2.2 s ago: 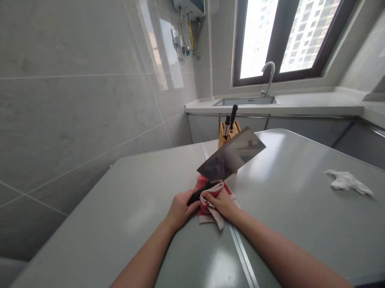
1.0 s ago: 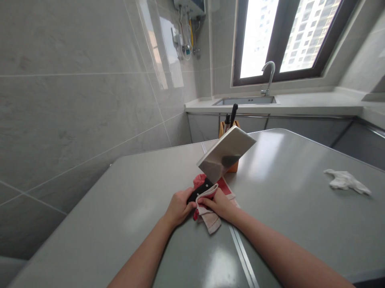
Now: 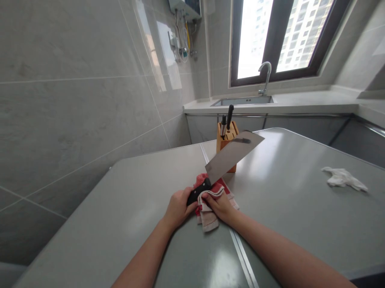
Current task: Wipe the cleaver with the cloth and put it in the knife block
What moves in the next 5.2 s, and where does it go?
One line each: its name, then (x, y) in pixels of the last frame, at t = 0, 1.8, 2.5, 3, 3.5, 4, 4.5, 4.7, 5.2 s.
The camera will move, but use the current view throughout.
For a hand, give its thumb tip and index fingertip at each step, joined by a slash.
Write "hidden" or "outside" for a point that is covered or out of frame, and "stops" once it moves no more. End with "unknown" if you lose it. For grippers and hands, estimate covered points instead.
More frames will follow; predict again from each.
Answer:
black-handled steel cleaver: (227, 160) (273, 82) (261, 70) (290, 72) (266, 86) (261, 88) (262, 86) (259, 84) (258, 84)
left hand: (196, 201)/(195, 193) (229, 15)/(218, 44) outside outside (271, 34)/(265, 35) (270, 33)/(259, 45) (271, 30)/(257, 44) (261, 32)/(255, 44) (273, 25)/(260, 38)
right hand: (202, 192)/(201, 195) (201, 197)/(201, 198) (198, 202)/(197, 198) unknown

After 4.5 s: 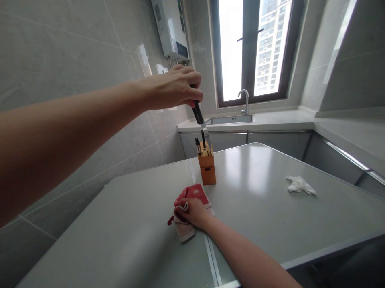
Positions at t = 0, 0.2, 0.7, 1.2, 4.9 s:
black-handled steel cleaver: (203, 126) (203, 125) (202, 125) (205, 123) (210, 145)
left hand: (197, 103)/(198, 104) (195, 102)/(197, 104) (198, 101)/(200, 101) (202, 99)/(202, 100) (206, 159)/(191, 144)

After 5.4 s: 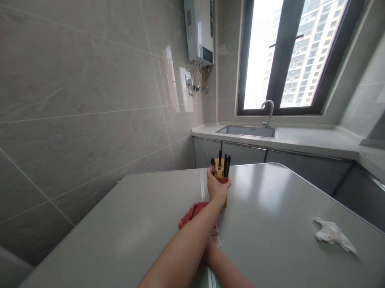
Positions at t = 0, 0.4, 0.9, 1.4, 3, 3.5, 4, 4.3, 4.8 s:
black-handled steel cleaver: (227, 167) (219, 167) (168, 166) (143, 175) hidden (119, 161) stops
red and white cloth: (197, 233) (197, 232) (196, 232) (194, 233) (194, 231) (194, 229) (190, 227) (179, 230) (160, 258)
wooden knife block: (221, 184) (214, 183) (168, 180) (146, 190) hidden (131, 175) stops
left hand: (231, 180)/(213, 167) (222, 179)/(209, 168) (174, 178)/(163, 169) (149, 186)/(138, 179) unknown

